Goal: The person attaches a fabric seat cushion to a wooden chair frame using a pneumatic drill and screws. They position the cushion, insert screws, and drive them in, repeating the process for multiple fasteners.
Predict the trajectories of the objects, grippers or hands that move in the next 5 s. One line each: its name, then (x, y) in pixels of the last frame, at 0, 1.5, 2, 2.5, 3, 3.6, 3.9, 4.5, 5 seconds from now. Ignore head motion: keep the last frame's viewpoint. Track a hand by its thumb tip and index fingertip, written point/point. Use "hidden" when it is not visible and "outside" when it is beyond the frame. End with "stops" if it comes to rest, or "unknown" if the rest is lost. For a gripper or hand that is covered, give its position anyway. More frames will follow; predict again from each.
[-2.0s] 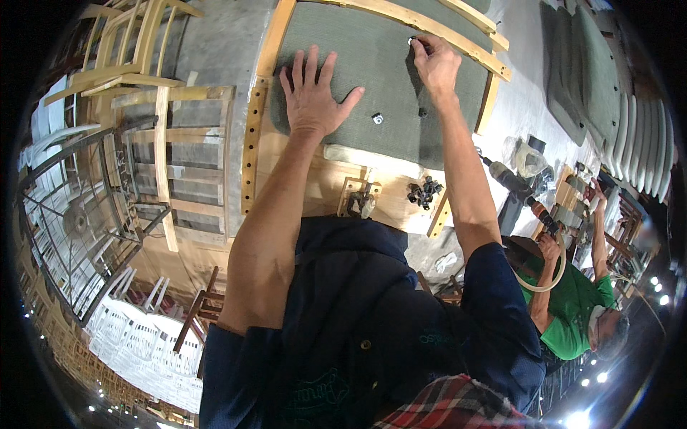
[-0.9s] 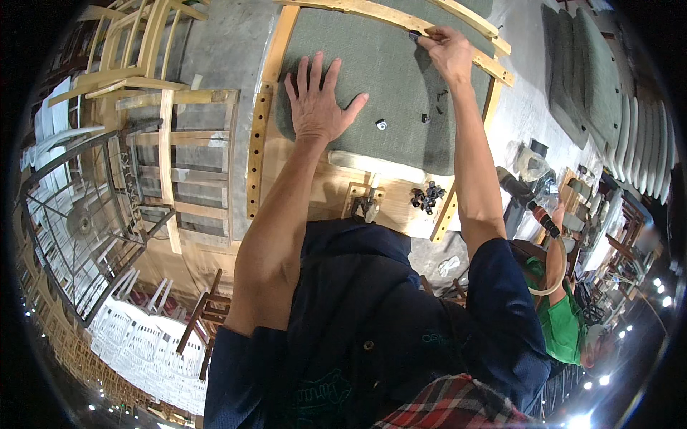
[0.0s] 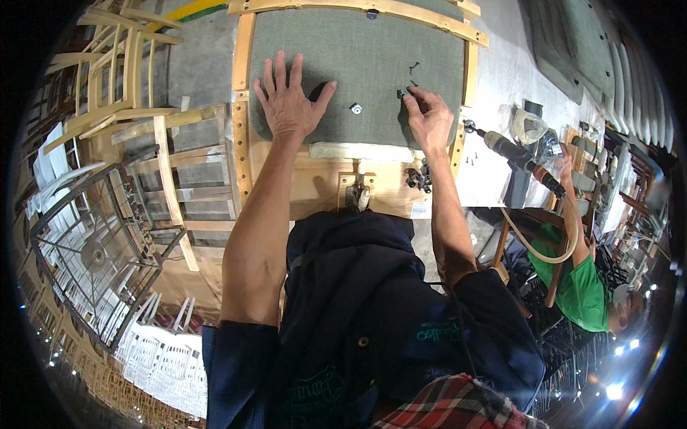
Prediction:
black metal clip: (355, 108) (355, 108) (355, 108) (353, 108) (291, 15) stops
small black screw: (415, 64) (415, 64) (415, 64) (415, 64) (415, 64) (415, 64) (415, 64) (415, 65) (424, 52)
left hand: (333, 86)/(299, 55) (334, 88)/(300, 57) (336, 86)/(302, 55) (337, 85)/(303, 55) (339, 85)/(306, 55) (340, 86)/(307, 56) (337, 85)/(304, 56) (404, 73)/(397, 61) (421, 55)/(414, 49)
right hand: (409, 98)/(413, 92) (454, 58)/(455, 57) (383, 115)/(380, 106) (358, 108)/(360, 100) (302, 10)/(296, 4) (330, 24)/(336, 17) (409, 141)/(412, 135) (482, 139)/(502, 137) (502, 130)/(513, 128)

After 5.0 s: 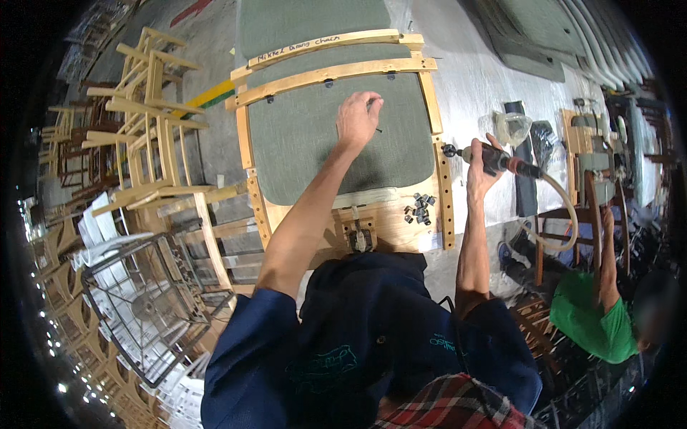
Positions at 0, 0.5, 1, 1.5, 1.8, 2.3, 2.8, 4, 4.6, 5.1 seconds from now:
pneumatic drill with hose: (494, 160) (496, 183) (494, 176) (473, 145) (434, 87) (380, 56) (351, 37) (358, 42) stops
small black screw: (377, 100) (376, 127) (375, 162) (356, 136) (333, 94) (315, 87) (311, 86) (314, 89) hidden hidden
left hand: (380, 103)/(375, 99) (374, 148)/(381, 144) (376, 157)/(382, 160) (354, 133)/(362, 133) (343, 102)/(327, 90) (337, 87)/(325, 70) (333, 84)/(324, 70) (336, 85)/(330, 70) stops
right hand: (476, 141)/(488, 135) (494, 159)/(499, 144) (493, 150)/(491, 135) (469, 116)/(467, 106) (414, 66)/(425, 54) (359, 50)/(368, 40) (331, 44)/(335, 33) (336, 49)/(341, 40) (333, 51)/(337, 51) (335, 44)/(336, 39)

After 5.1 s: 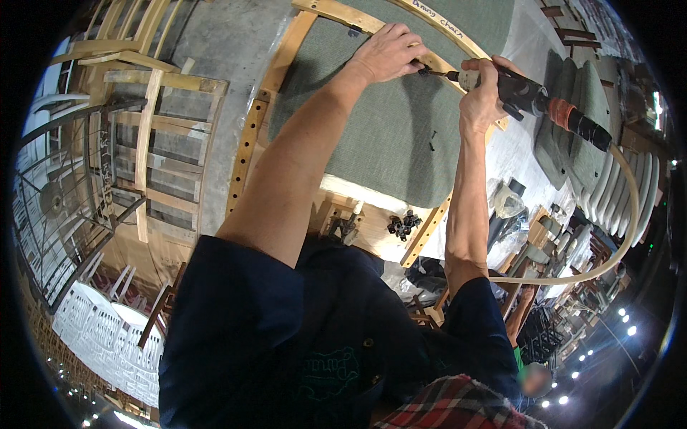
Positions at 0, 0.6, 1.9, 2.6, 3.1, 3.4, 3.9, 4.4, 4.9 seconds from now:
pneumatic drill with hose: (513, 90) (507, 86) (502, 78) (500, 77) (497, 76) (492, 78) (524, 209) (473, 282) (486, 299)
small black screw: (434, 134) (434, 134) (434, 134) (434, 134) (434, 134) (434, 134) (434, 134) (439, 131) (452, 170)
left hand: (416, 65)/(421, 51) (417, 66)/(420, 51) (418, 67)/(421, 49) (417, 66)/(421, 50) (417, 66)/(418, 51) (416, 66)/(417, 50) (414, 62)/(420, 47) (423, 128)/(428, 123) (433, 152)/(435, 151)
right hand: (484, 60)/(488, 57) (473, 57)/(477, 59) (466, 52)/(478, 50) (467, 51)/(472, 50) (462, 51)/(460, 53) (460, 51)/(464, 50) (511, 173)/(522, 168) (470, 261)/(480, 256) (486, 275)/(500, 270)

